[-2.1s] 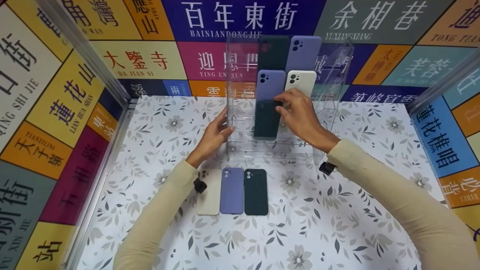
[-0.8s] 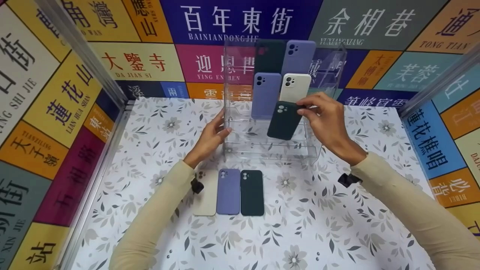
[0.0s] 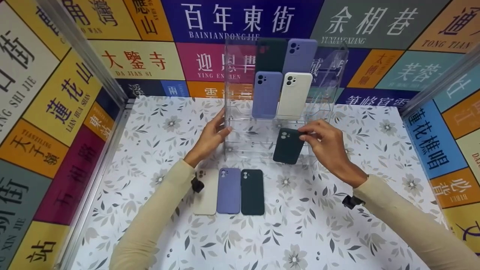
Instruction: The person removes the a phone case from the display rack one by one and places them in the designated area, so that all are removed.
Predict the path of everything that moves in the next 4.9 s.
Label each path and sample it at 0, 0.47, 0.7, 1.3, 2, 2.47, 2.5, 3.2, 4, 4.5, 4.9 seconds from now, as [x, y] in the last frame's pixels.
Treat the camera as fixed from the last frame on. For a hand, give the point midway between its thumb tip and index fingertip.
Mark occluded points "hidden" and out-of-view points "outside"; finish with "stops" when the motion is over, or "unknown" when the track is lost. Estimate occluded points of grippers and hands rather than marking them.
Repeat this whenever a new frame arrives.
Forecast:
dark green phone case: [289, 146] [289, 162] [288, 170] [284, 185] [279, 192] [275, 193] stops
right hand: [304, 131] [303, 143] [302, 148] [296, 159] [290, 167] [285, 168] [285, 168] [283, 168] [292, 164] [307, 163] [323, 159]

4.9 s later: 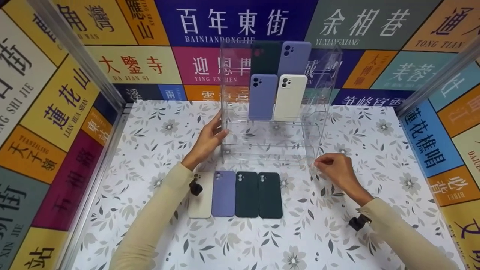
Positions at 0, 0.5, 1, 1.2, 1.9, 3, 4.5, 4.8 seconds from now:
right hand: [320, 159] [342, 140] [350, 123] [349, 117] [335, 98] [317, 80] [309, 80] [312, 82]

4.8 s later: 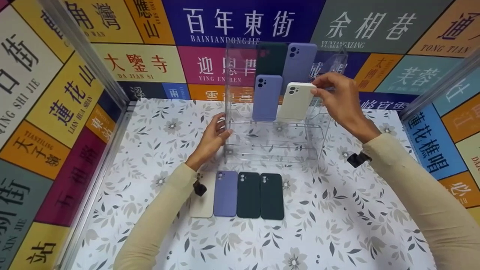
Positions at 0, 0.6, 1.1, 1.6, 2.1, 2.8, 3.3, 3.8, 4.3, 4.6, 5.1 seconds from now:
cream phone case: [297, 101] [307, 110] [306, 127] [303, 147] [307, 163] [311, 183] [305, 195] [298, 196] [295, 197] stops
right hand: [317, 84] [330, 93] [327, 111] [323, 131] [327, 146] [325, 158] [317, 169] [308, 171] [305, 172] stops

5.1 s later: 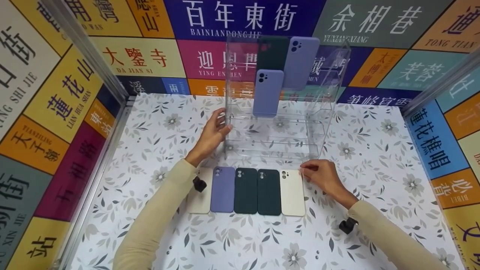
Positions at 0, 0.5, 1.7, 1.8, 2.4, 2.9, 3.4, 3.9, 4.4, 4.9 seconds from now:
purple phone case: [268, 93] [268, 93] [268, 93] [268, 93] [268, 93] [268, 93] [267, 94] [273, 92] [284, 105] [289, 124]
right hand: [306, 165] [316, 153] [322, 99] [319, 97] [303, 81] [289, 76] [284, 75] [293, 77] [305, 90] [308, 110]

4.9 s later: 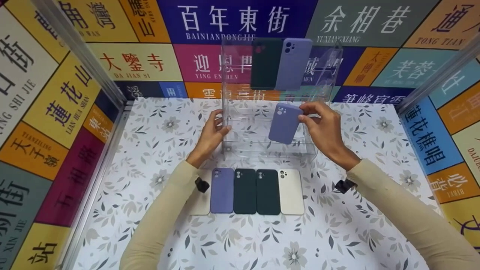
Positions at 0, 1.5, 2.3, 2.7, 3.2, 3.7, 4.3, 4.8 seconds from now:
purple phone case: [286, 124] [311, 149] [313, 168] [315, 177] [317, 188] [315, 192] stops
right hand: [304, 109] [331, 131] [330, 147] [330, 155] [327, 164] stops

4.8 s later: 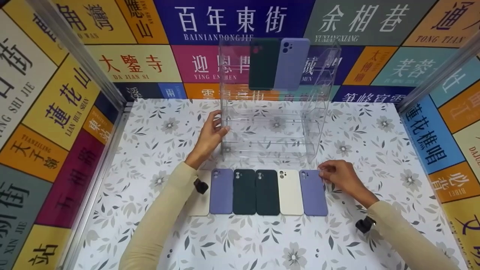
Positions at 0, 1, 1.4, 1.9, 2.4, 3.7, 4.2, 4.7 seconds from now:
right hand: [324, 167] [344, 134] [352, 112] [354, 85] [340, 72] [312, 40] [308, 38] [308, 41]

